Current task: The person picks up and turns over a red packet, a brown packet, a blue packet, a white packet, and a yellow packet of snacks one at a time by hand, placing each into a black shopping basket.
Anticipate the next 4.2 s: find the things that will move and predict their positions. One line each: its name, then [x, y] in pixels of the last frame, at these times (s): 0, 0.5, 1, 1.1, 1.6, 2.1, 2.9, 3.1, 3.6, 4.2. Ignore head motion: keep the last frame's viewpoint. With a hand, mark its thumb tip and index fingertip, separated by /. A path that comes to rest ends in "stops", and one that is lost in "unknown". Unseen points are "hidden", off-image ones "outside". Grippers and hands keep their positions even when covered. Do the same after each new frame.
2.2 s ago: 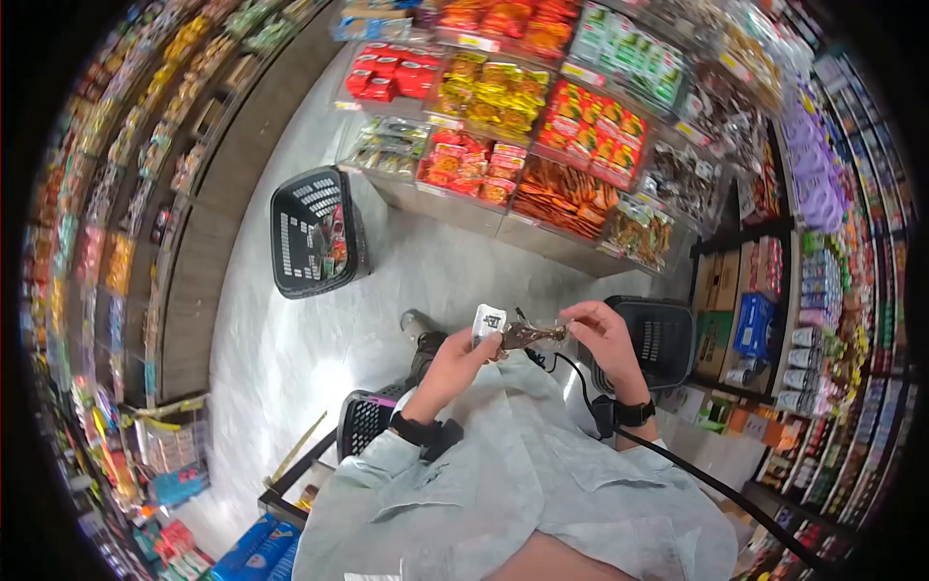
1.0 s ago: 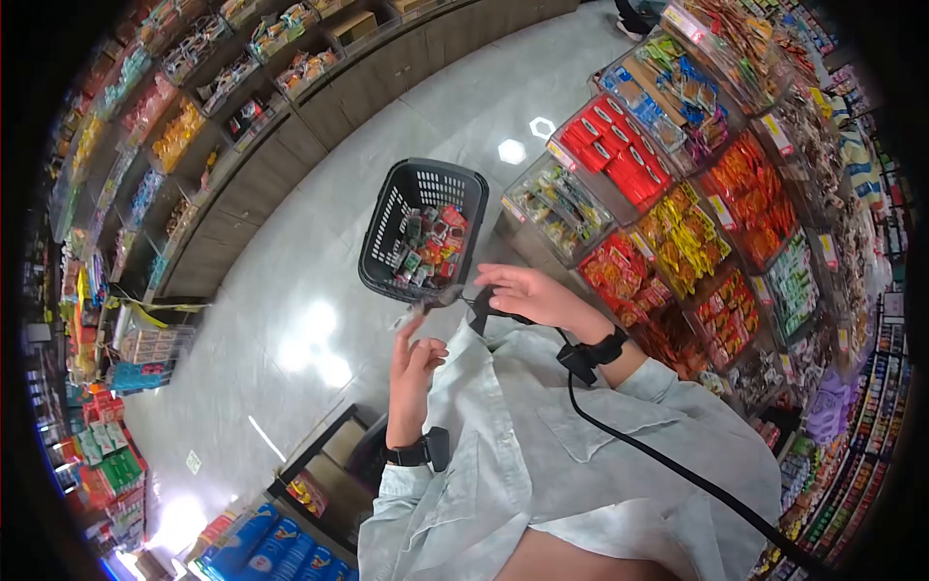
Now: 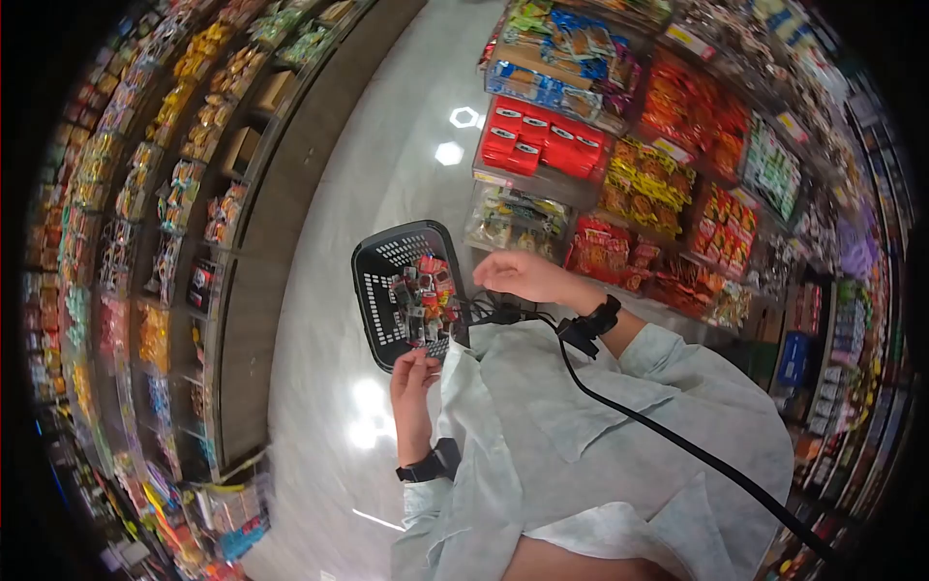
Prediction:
small red snack packet with clear back: [498, 147] [498, 147] [498, 147] [498, 147] [498, 147] [498, 147] [498, 147] [496, 145] [493, 145] [624, 318]
left hand: [419, 359]/[425, 353] [453, 400]/[460, 397] [505, 366]/[509, 365] [530, 352]/[533, 352] [568, 285]/[569, 287] [502, 149]/[506, 153] [498, 144]/[502, 148] [495, 147]/[500, 154] [492, 148]/[490, 150] [616, 318]/[613, 307]
right hand: [486, 282]/[478, 279] [559, 364]/[551, 351] [617, 342]/[610, 334] [635, 330]/[628, 322] [665, 281]/[658, 275] [671, 262]/[667, 255] [671, 277]/[668, 270] [680, 282]/[678, 275] [698, 339]/[695, 330] [680, 337]/[675, 324]

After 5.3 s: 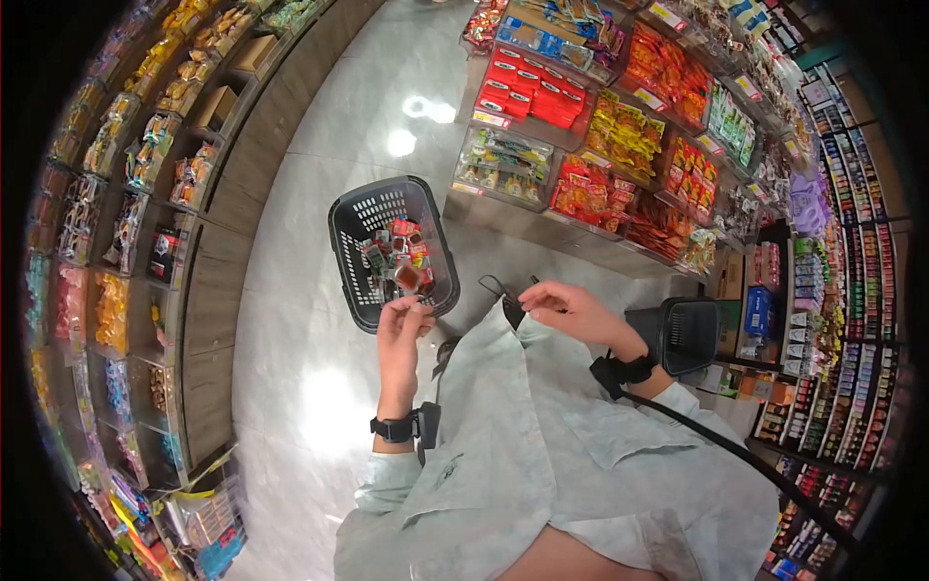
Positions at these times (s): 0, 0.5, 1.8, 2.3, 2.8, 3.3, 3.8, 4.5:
small red snack packet with clear back: [492, 103] [492, 103] [492, 103] [494, 95] [505, 86] [622, 145] [635, 210] [511, 269]
left hand: [415, 305]/[418, 301] [456, 315]/[456, 312] [563, 148]/[557, 137] [521, 120]/[509, 115] [524, 106]/[512, 104] [623, 153]/[617, 144] [644, 221]/[624, 189] [512, 285]/[486, 259]
right hand: [535, 315]/[524, 301] [670, 208]/[665, 198] [660, 178]/[654, 174] [649, 152]/[646, 150] [646, 139]/[642, 136] [661, 161]/[653, 152] [656, 215]/[646, 198] [544, 267]/[531, 246]

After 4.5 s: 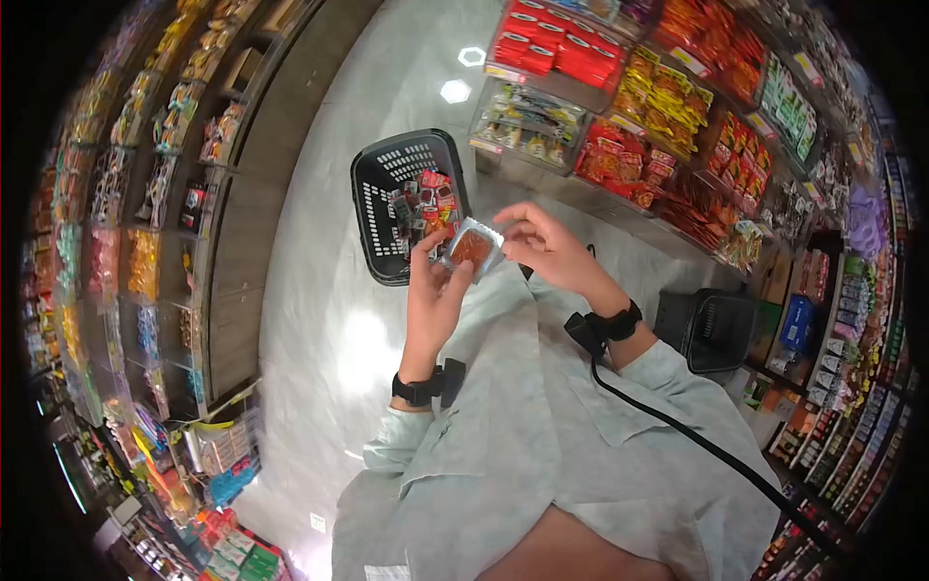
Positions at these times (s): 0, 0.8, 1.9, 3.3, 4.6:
blue and clear snack packet: hidden hidden hidden outside [707, 106]
left hand: [469, 266]/[447, 234] [442, 282]/[442, 264] [667, 207]/[665, 196] outside [703, 125]/[694, 95]
right hand: [507, 250]/[498, 224] [480, 266]/[471, 253] [682, 200]/[676, 192] [705, 49]/[703, 41] [713, 131]/[709, 112]

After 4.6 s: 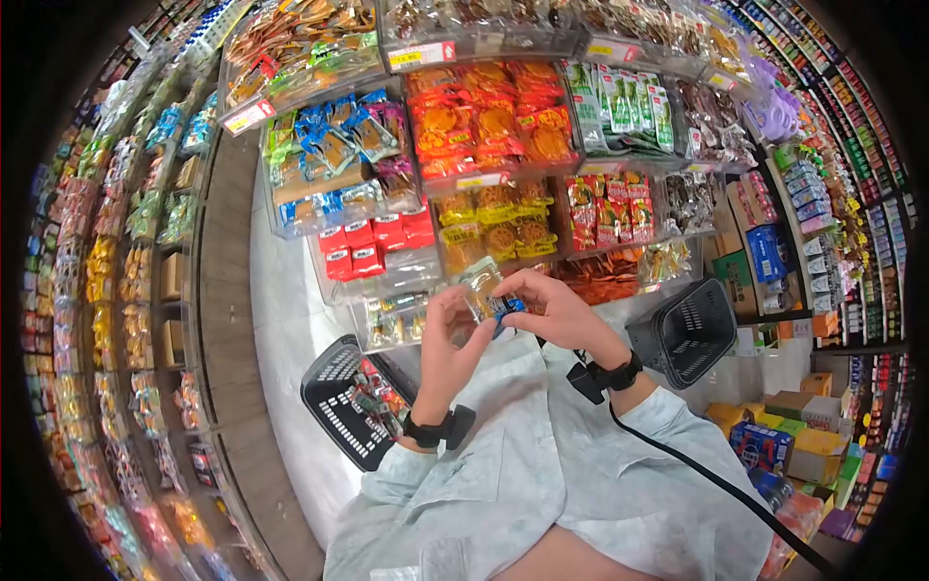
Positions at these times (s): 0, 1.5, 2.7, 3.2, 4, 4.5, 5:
blue and clear snack packet: [489, 292] [313, 510] hidden hidden hidden hidden hidden
pink snack packet: hidden hidden [376, 172] [371, 181] [311, 315] [366, 392] [364, 433]
left hand: [493, 322]/[470, 291] [329, 527]/[310, 514] [348, 425]/[335, 417] [345, 432]/[332, 423] [345, 476]/[323, 460] [353, 408]/[352, 394] [360, 451]/[368, 440]
right hand: [506, 321]/[495, 295] [362, 513]/[366, 507] [385, 203]/[385, 186] [383, 197]/[382, 174] [354, 343]/[344, 307] [407, 383]/[380, 381] [380, 424]/[358, 416]

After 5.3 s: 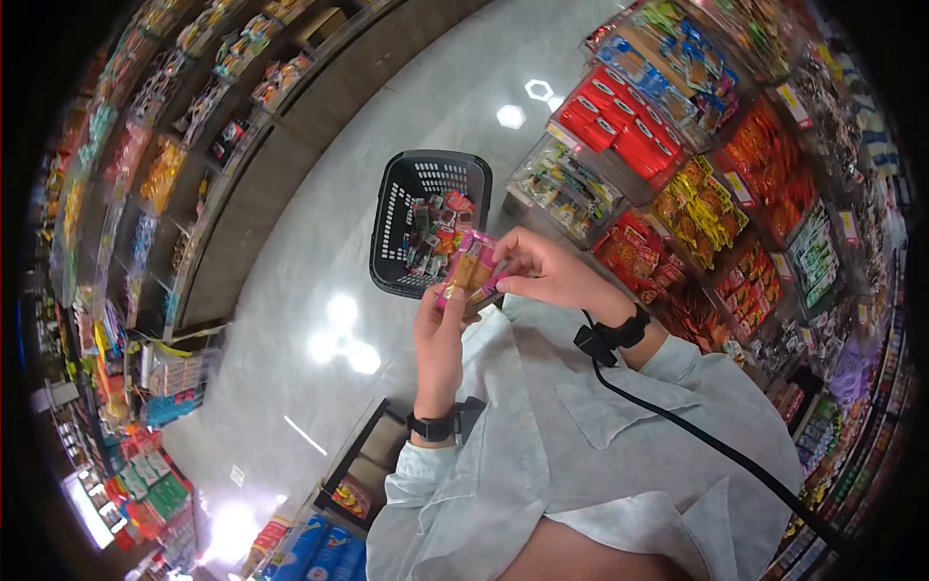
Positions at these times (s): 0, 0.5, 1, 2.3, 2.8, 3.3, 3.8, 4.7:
pink snack packet: [472, 269] [411, 297] [423, 235] hidden hidden hidden hidden hidden
left hand: [456, 289]/[463, 283] [397, 315]/[410, 306] [390, 247]/[393, 232] [386, 326]/[391, 319] [458, 343]/[462, 343] [646, 334]/[646, 332] [692, 238]/[693, 232] [728, 124]/[720, 116]
right hand: [503, 288]/[497, 262] [439, 308]/[441, 292] [447, 230]/[432, 210] [459, 312]/[447, 312] [543, 358]/[530, 361] [685, 344]/[678, 338] [715, 304]/[710, 296] [733, 180]/[729, 174]

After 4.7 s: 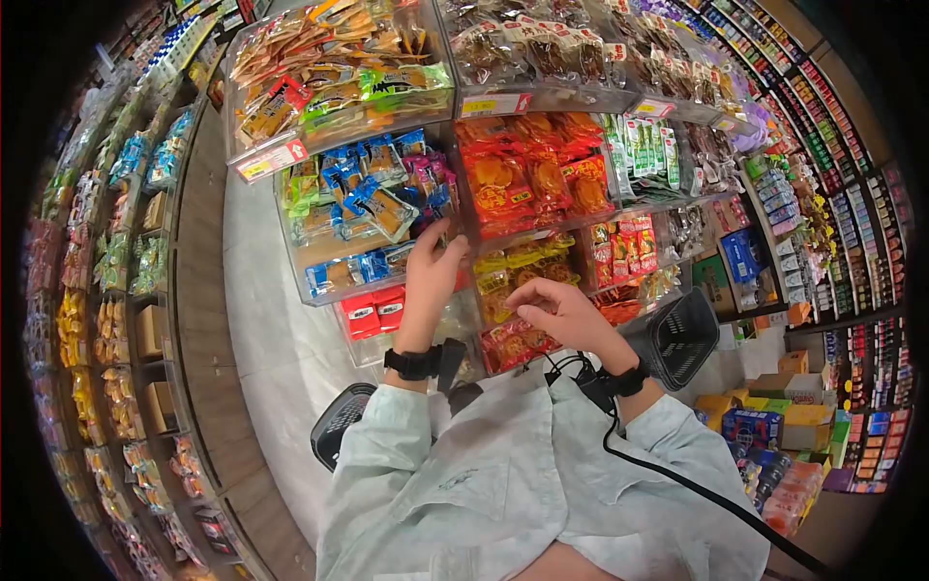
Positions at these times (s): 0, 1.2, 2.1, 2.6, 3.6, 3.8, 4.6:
blue and clear snack packet: [431, 225] [634, 387] [547, 522] [581, 529] [644, 511] [627, 522] outside
left hand: [461, 238]/[447, 221] [631, 400]/[626, 395] [538, 533]/[537, 529] [570, 542]/[572, 537] [642, 527]/[639, 522] [626, 535]/[624, 528] outside
right hand: [522, 312]/[513, 303] [655, 384]/[645, 381] [569, 532]/[565, 525] [599, 536]/[592, 526] [659, 498]/[656, 494] [644, 510]/[638, 504] [522, 574]/[511, 568]

